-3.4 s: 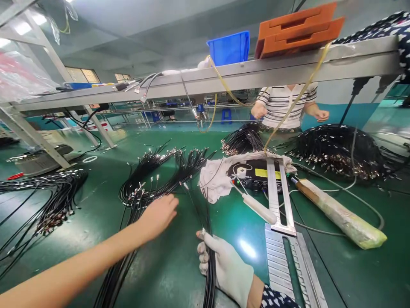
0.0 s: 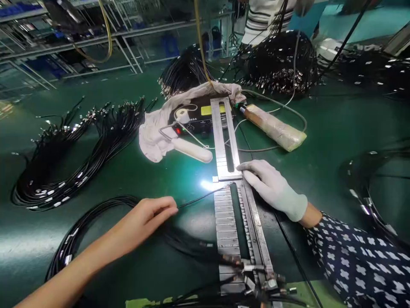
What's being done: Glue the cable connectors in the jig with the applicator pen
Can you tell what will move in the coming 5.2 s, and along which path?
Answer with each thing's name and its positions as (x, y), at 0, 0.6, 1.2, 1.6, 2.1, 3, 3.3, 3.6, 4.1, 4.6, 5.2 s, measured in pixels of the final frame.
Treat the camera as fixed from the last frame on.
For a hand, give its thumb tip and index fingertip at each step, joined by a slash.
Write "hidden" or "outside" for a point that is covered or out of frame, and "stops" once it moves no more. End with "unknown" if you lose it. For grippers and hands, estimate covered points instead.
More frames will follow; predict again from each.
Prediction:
small bundle of black cables with connectors: (99, 210) (99, 210) (99, 210) (99, 210) (102, 208) (116, 194) stops
single black cable with connector: (195, 200) (219, 192) (227, 187) (224, 189) (218, 179) stops
single black cable with connector: hidden hidden hidden hidden hidden (200, 206) (206, 196) (210, 222) (213, 201) (216, 185) (220, 177)
left hand: (176, 211)/(165, 224) (208, 202)/(217, 201) (213, 193)/(225, 191) (203, 200)/(219, 194) (180, 232)/(183, 235) (173, 206)/(177, 207) (193, 206)/(198, 201) (186, 214)/(188, 220) unknown
right hand: (247, 172)/(239, 171) (261, 182)/(256, 170) (260, 183)/(255, 172) (242, 199)/(242, 182) (239, 181)/(235, 171) (256, 177)/(253, 168) (256, 177)/(252, 170) (256, 178)/(251, 173) (253, 190)/(248, 183) (231, 221)/(231, 209) (248, 190)/(243, 189)

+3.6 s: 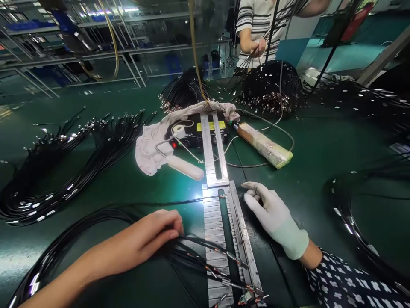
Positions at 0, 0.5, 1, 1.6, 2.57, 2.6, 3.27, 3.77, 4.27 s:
single black cable with connector: (199, 241) (202, 220) (205, 203) (212, 200) stops
single black cable with connector: hidden hidden hidden (212, 232) (212, 232) (212, 232) (209, 225) (207, 219) (212, 206)
right hand: (247, 195)/(243, 189) (244, 207)/(239, 199) (222, 239)/(223, 226) (239, 207)/(234, 206) (241, 192)/(236, 191) (241, 192)/(236, 191) (233, 224)/(228, 220) (226, 224)/(226, 225) (242, 202)/(239, 194)

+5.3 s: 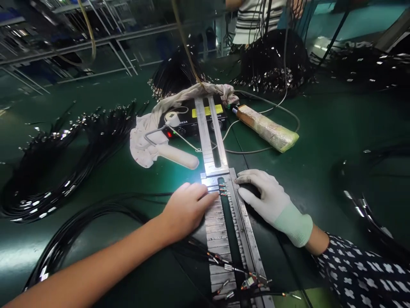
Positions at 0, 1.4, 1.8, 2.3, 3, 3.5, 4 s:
single black cable with connector: hidden hidden hidden hidden (195, 251) (212, 211) (218, 204)
left hand: (207, 201)/(218, 196) (201, 209)/(214, 202) (201, 207)/(213, 202) (208, 207)/(222, 198) (176, 242)/(177, 245) (205, 216)/(209, 215) (209, 212)/(215, 208)

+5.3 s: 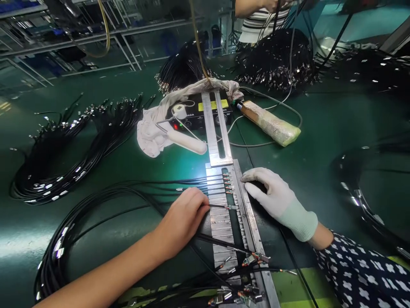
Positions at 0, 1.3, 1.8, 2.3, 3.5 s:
single black cable with connector: (215, 205) hidden hidden hidden (204, 196)

